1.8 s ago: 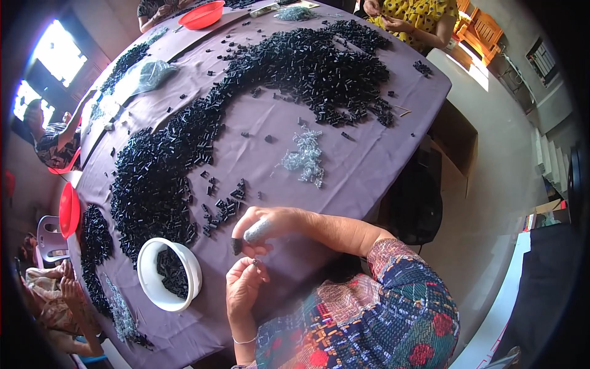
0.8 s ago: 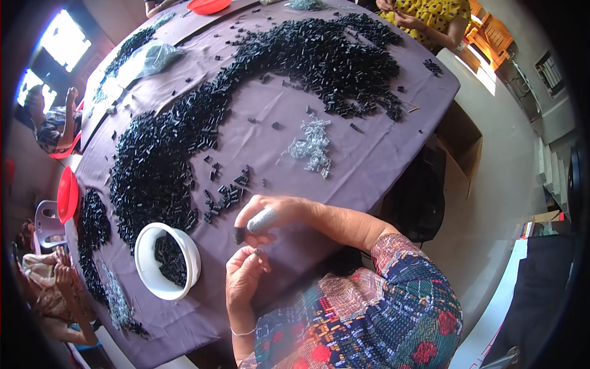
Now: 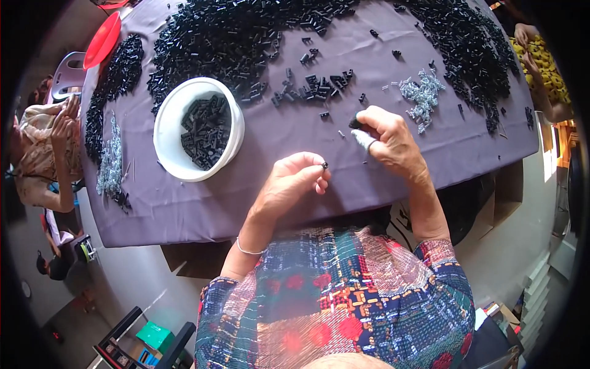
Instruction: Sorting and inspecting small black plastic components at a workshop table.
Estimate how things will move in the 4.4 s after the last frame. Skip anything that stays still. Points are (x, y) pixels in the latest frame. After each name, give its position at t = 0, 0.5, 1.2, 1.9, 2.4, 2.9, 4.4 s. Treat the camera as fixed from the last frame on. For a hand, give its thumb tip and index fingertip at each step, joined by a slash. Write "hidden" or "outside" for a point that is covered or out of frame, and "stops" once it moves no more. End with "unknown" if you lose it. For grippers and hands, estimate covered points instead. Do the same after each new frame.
small black plastic component: (324, 165) (325, 164) (324, 166) (325, 163) (324, 163) (320, 154) (323, 157)
right hand: (357, 136)/(357, 124) (340, 120)/(337, 108) (381, 109)/(377, 97) (368, 101)/(360, 89) (338, 144)/(335, 132) (343, 156)/(334, 143) (341, 157)/(333, 151)

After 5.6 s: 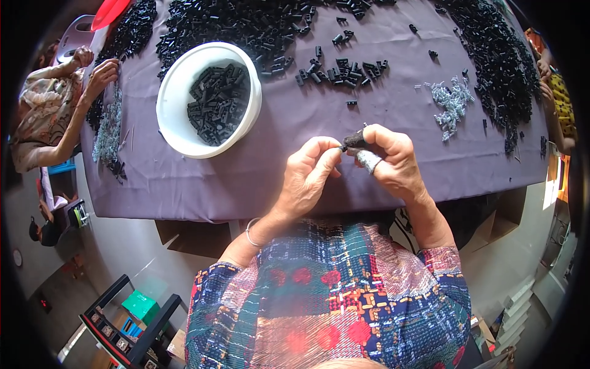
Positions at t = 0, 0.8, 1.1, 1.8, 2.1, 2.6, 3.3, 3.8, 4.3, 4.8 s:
left hand: (338, 152)/(340, 149) (337, 156)/(340, 155) (332, 152)/(335, 153) (336, 157)/(339, 156) (335, 155)/(338, 154) (335, 155)/(337, 153) (330, 142)/(336, 140) (325, 144)/(332, 143) (330, 149)/(335, 151) (328, 152)/(334, 153)
right hand: (358, 154)/(355, 150) (360, 155)/(356, 149) (364, 152)/(361, 147) (360, 161)/(357, 151) (357, 156)/(355, 149) (354, 157)/(351, 151) (343, 156)/(348, 123) (343, 153)/(348, 132) (340, 157)/(342, 146) (336, 163)/(343, 153)

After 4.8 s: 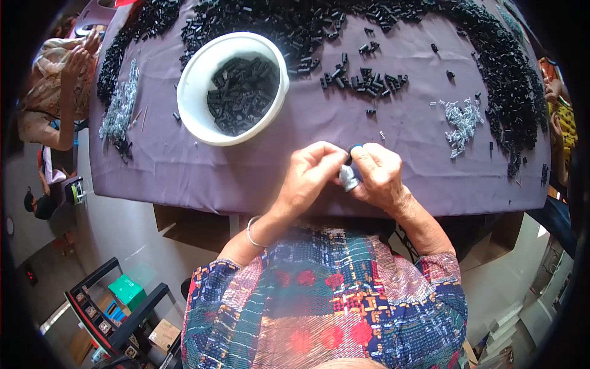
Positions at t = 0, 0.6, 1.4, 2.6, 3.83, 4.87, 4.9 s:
small black plastic component: hidden hidden hidden (343, 133) (355, 144) (357, 150) (357, 150)
left hand: (341, 156)/(346, 158) (241, 102)/(227, 80) (351, 89)/(351, 80) (337, 139)/(338, 127) (349, 151)/(347, 134) stops
right hand: (347, 167)/(355, 158) (388, 125)/(389, 115) (371, 129)/(373, 118) (386, 136)/(389, 125) (376, 153)/(376, 134) (376, 161)/(372, 144) (378, 163)/(372, 143)

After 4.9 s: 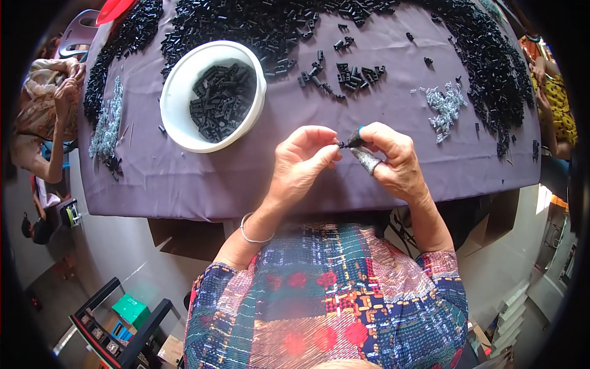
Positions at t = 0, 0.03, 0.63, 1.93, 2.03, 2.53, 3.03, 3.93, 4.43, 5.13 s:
small black plastic component: (342, 145) (342, 145) (346, 150) (344, 143) (343, 140) (343, 139) (345, 144) (342, 147) (344, 154) (225, 120)
left hand: (334, 148)/(331, 134) (334, 148)/(331, 134) (338, 154)/(337, 141) (337, 146)/(335, 135) (334, 144)/(331, 134) (334, 140)/(332, 134) (341, 145)/(344, 142) (330, 140)/(334, 137) (338, 149)/(339, 146) (239, 105)/(233, 98)
right hand: (362, 154)/(356, 137) (364, 155)/(357, 136) (370, 161)/(357, 144) (351, 157)/(350, 128) (349, 157)/(353, 124) (347, 154)/(349, 127) (345, 159)/(346, 134) (339, 156)/(352, 145) (336, 160)/(349, 154) (359, 111)/(353, 99)

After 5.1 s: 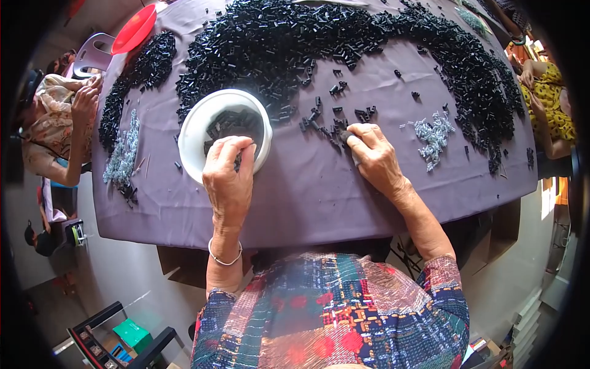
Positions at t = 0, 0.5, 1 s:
left hand: (249, 147)/(245, 141) (316, 159)/(322, 144) (320, 141)/(322, 134)
right hand: (356, 149)/(349, 138) (372, 149)/(367, 135) (377, 151)/(376, 138)

